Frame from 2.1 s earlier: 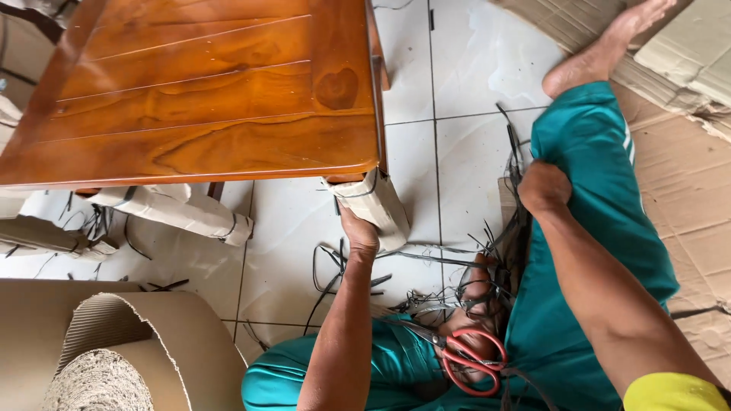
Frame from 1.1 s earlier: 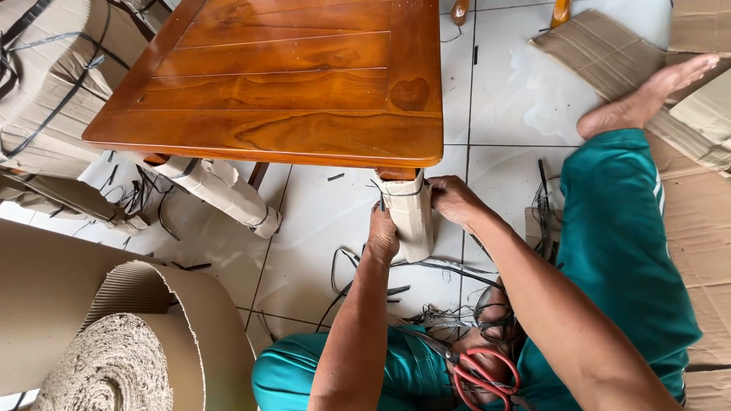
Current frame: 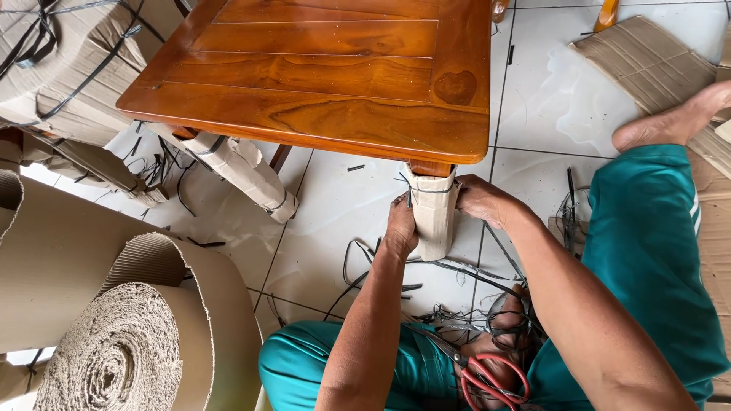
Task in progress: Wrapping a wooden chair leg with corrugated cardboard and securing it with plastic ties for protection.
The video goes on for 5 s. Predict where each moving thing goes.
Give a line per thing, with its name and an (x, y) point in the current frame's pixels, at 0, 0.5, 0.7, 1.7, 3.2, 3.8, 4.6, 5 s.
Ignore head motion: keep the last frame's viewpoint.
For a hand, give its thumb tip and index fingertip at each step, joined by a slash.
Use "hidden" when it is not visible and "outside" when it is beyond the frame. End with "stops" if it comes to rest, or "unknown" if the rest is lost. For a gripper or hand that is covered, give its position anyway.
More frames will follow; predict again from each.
black plastic tie: (491, 234) (408, 196) (383, 198) (418, 248) (428, 257) (436, 250) (428, 240) (437, 252)
left hand: (418, 194)/(422, 202) (403, 191)/(409, 201) (405, 205)/(409, 211) (418, 244)/(420, 258) (423, 263)/(428, 274) (430, 253)/(438, 262) (426, 249)/(430, 254) (434, 255)/(437, 261)
right hand: (461, 204)/(442, 202) (458, 191)/(449, 189) (457, 207)/(451, 202) (418, 242)/(446, 220) (443, 272)/(438, 279) (463, 255)/(448, 234) (437, 249)/(436, 253) (445, 262)/(444, 264)

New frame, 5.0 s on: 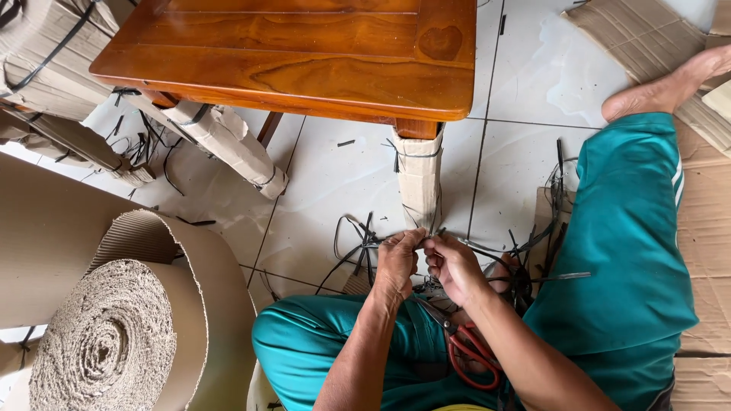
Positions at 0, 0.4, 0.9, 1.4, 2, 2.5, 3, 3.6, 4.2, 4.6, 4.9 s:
black plastic tie: (425, 228) (418, 221) (431, 223) (414, 213) (409, 214) (412, 215) (410, 217) (412, 222) (402, 207) (403, 210) (417, 212)
left hand: (422, 231)/(425, 237) (419, 226)/(425, 229) (427, 230)/(424, 241) (384, 216)/(374, 232) (396, 163)/(401, 168) (385, 160)/(392, 160) (350, 192)/(346, 208) (397, 209)/(393, 201) (398, 220)/(404, 219) (394, 222)/(395, 218) (407, 225)/(400, 225)
right hand: (433, 238)/(432, 241) (442, 221)/(434, 213) (453, 207)/(449, 217) (455, 196)/(444, 202) (398, 236)/(399, 244) (423, 227)/(433, 247) (435, 226)/(426, 230) (423, 243)/(414, 234) (406, 233)/(393, 201) (404, 219)/(396, 210) (420, 216)/(414, 214)

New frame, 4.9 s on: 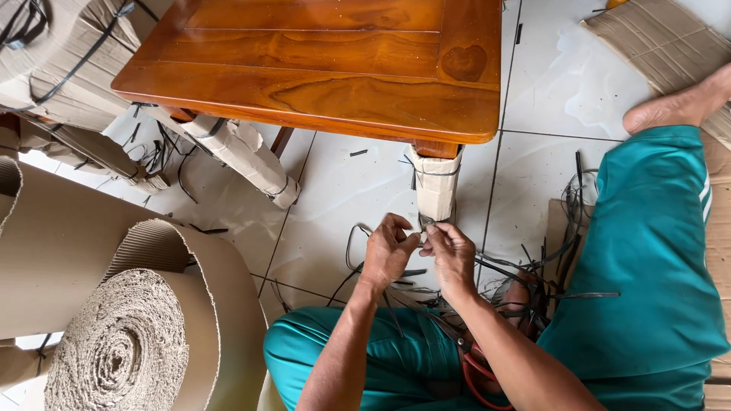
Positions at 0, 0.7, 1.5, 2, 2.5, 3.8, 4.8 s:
red-handled scissors: (473, 362) (473, 362) (473, 362) (465, 358) (510, 337) (444, 346) (459, 344)
left hand: (415, 237)/(408, 237) (399, 188)/(394, 198) (387, 186)/(378, 196) (397, 245)/(387, 243) (408, 223)/(408, 220) (409, 230)/(374, 208) (452, 218)/(417, 189)
right hand: (428, 228)/(422, 227) (424, 235)/(414, 236) (454, 243)/(446, 235) (478, 365)/(470, 337) (507, 351)/(496, 317) (453, 360)/(448, 331) (433, 199)/(455, 141)

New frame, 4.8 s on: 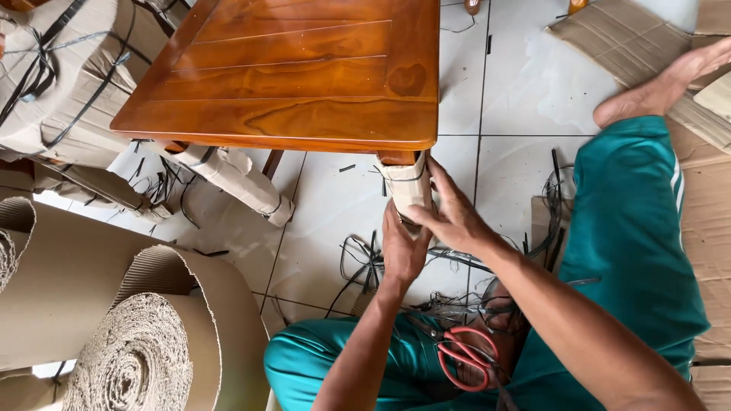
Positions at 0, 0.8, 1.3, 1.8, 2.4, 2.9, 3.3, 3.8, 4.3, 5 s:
wooden chair: (295, 59) (327, 48) (311, 55) (355, 86) (332, 81) (328, 73) (331, 79) (317, 91) stops
bundle of black plastic straps: (463, 268) (463, 268) (463, 268) (463, 268) (463, 268) (463, 268) (463, 268) (463, 268) (497, 292) (469, 300)
left hand: (432, 226)/(398, 201) (309, 122)/(292, 124) (308, 148)/(285, 135) (251, 191)/(258, 171) (311, 267)/(316, 262) (252, 187)/(267, 173) (308, 181)/(276, 191) (352, 235)/(315, 231) (446, 315)/(439, 315) (413, 251)/(419, 271)
right hand: (405, 210)/(422, 155) (434, 157)/(454, 150) (403, 185)/(404, 195) (408, 228)/(407, 236) (494, 34)/(486, 35) (511, 62)/(505, 52) (513, 79)/(506, 65) (463, 277)/(469, 261) (506, 284)/(493, 271) (487, 390)/(479, 379)

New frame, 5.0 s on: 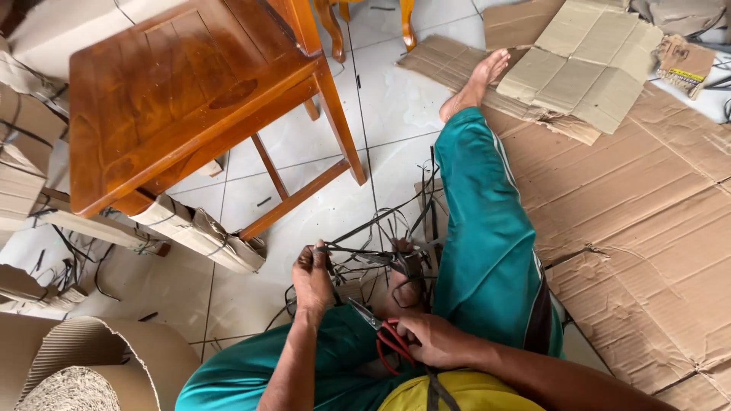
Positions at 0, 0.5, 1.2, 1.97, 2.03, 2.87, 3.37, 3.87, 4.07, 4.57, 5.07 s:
red-handled scissors: (385, 332) (411, 297) hidden hidden hidden hidden (569, 314) hidden hidden hidden hidden
bundle of black plastic straps: (360, 257) (248, 237) (99, 406) (291, 254) stops
corrugated cardboard strip: (429, 211) (429, 211) (429, 211) (429, 211) (413, 269) (199, 157) (284, 220) (294, 205) (317, 226) (397, 207) (386, 204)
left hand: (319, 240)/(329, 257) (169, 231)/(176, 228) (118, 325)/(148, 292) (279, 213)/(268, 194) (306, 231)/(298, 204) (82, 104)/(107, 90) (241, 217)/(249, 207) (263, 228)/(267, 220) (261, 244)/(261, 237) (272, 261)/(231, 268) (282, 207)/(272, 214)
right hand: (412, 345)/(403, 337) (445, 281)/(430, 283) unknown

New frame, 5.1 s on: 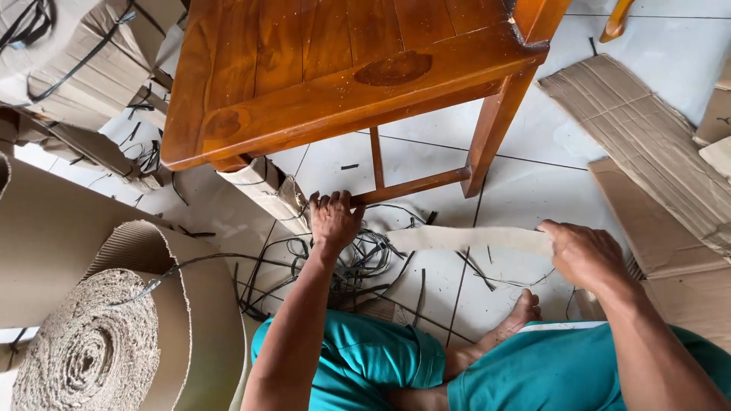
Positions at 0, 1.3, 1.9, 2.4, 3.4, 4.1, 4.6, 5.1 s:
corrugated cardboard strip: (480, 239) (398, 196) (384, 185) (379, 194) (372, 189) (371, 193) (355, 186) (376, 142)
left hand: (362, 201)/(347, 202) (347, 218)/(346, 218) (327, 208)/(331, 187) (360, 204)/(350, 177) (352, 197)/(355, 177) (344, 226)/(335, 180) (330, 245)/(329, 220) (324, 234)/(310, 210)
right hand: (561, 248)/(543, 227) (473, 186)/(467, 195) (468, 178)/(456, 163) (462, 176)/(457, 157) (395, 199)/(393, 164) (421, 205)/(397, 166) (404, 196)/(406, 149) (384, 171)/(415, 130)

